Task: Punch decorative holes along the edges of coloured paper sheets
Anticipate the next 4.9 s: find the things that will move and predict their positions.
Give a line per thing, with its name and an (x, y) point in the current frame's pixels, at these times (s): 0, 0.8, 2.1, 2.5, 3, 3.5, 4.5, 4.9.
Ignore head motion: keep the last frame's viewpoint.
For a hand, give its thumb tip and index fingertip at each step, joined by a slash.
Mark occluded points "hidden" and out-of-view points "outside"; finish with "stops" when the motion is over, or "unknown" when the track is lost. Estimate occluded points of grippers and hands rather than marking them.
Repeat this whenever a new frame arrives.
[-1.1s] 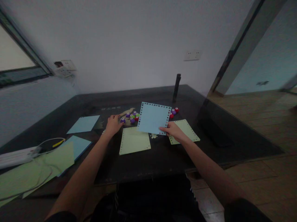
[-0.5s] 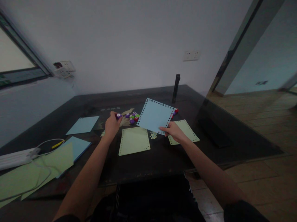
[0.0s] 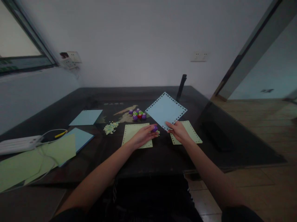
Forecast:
right hand: (165, 123)/(165, 121) (162, 124)/(163, 124) (159, 127)/(160, 128) stops

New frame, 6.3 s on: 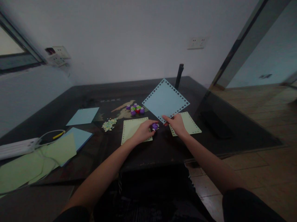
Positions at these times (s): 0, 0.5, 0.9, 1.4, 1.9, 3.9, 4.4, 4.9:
blue paper sheet with punched edges: (165, 101) (163, 101) (160, 104) (160, 103) (159, 105) (186, 97) (175, 110) (182, 120)
purple craft punch: (155, 127) (154, 126) (154, 126) (153, 125) (154, 124) hidden hidden (163, 105)
left hand: (154, 132)/(159, 123) (153, 132)/(157, 119) (153, 132)/(156, 118) (151, 131)/(157, 121) (156, 128)/(157, 122) (163, 102)/(163, 99) (161, 110)/(161, 111) (170, 121)/(169, 117)
right hand: (162, 116)/(163, 117) (162, 115)/(162, 117) (162, 115)/(161, 116) (162, 115)/(161, 116) (164, 115)/(164, 114) (192, 106)/(190, 105) (185, 109)/(184, 108) (190, 115)/(191, 111)

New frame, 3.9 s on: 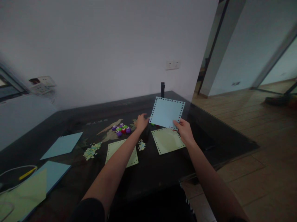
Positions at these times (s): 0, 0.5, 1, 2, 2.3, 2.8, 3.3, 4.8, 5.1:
blue paper sheet with punched edges: (167, 113) (158, 126) (168, 135) (167, 139) stops
green paper sheet with punched edges: (121, 154) (121, 154) (121, 154) (121, 154) (121, 154) (121, 154) (121, 153) (112, 134) (97, 129)
left hand: (149, 118)/(148, 115) (146, 127)/(146, 128) (156, 138)/(154, 134) (141, 139)/(142, 140) (113, 144)/(114, 140) (119, 151)/(116, 141) (115, 146)/(114, 141) (114, 141)/(115, 136) (107, 137)/(107, 132)
right hand: (172, 121)/(172, 120) (167, 125)/(167, 123) (175, 128)/(175, 124) (169, 128)/(169, 125) (137, 140)/(136, 137) (131, 143)/(133, 136) (133, 137)/(133, 136) (132, 126)/(132, 131) (130, 129)/(132, 133)

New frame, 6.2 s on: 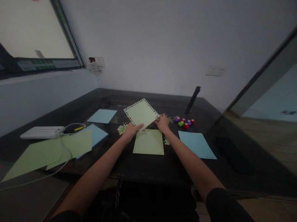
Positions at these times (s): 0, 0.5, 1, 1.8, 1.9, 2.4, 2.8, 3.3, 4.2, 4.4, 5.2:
green paper sheet with punched edges: (142, 114) (154, 115) (156, 117) (156, 118) (156, 118) (158, 118) (157, 118) (157, 118) (160, 120) stops
red craft punch: (160, 123) (174, 130) (175, 131) (176, 134) (176, 134) (173, 133) stops
left hand: (144, 125)/(143, 122) (157, 129)/(155, 124) (158, 132)/(157, 128) (158, 132)/(157, 128) (158, 132)/(157, 127) (158, 133)/(157, 129) (158, 132)/(157, 128) (158, 133)/(157, 127) (159, 134)/(158, 127) stops
right hand: (153, 121)/(156, 119) (172, 134)/(172, 126) (174, 133)/(174, 128) (171, 136)/(172, 131) (172, 134)/(173, 132) stops

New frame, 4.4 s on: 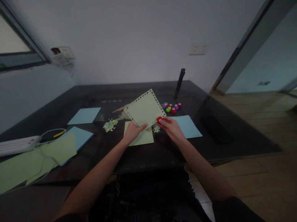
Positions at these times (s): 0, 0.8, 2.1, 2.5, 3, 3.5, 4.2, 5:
left hand: (146, 124)/(145, 117) (147, 125)/(146, 117) (147, 125)/(145, 117) (147, 125)/(146, 118) (147, 125)/(146, 117) (148, 125)/(146, 117) (150, 127)/(148, 120) (150, 127)/(151, 124)

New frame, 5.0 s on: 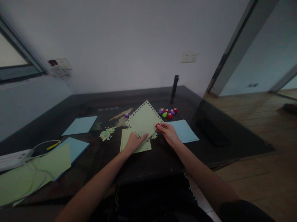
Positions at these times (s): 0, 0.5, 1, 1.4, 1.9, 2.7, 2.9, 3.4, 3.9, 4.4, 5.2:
left hand: (147, 134)/(148, 130) (146, 133)/(146, 128) (145, 132)/(146, 130) (145, 132)/(146, 131) (146, 132)/(147, 131) (147, 133)/(147, 131) (147, 133)/(147, 130) (146, 132)/(146, 127) (146, 132)/(146, 126) (147, 133)/(146, 127) (145, 131)/(144, 126)

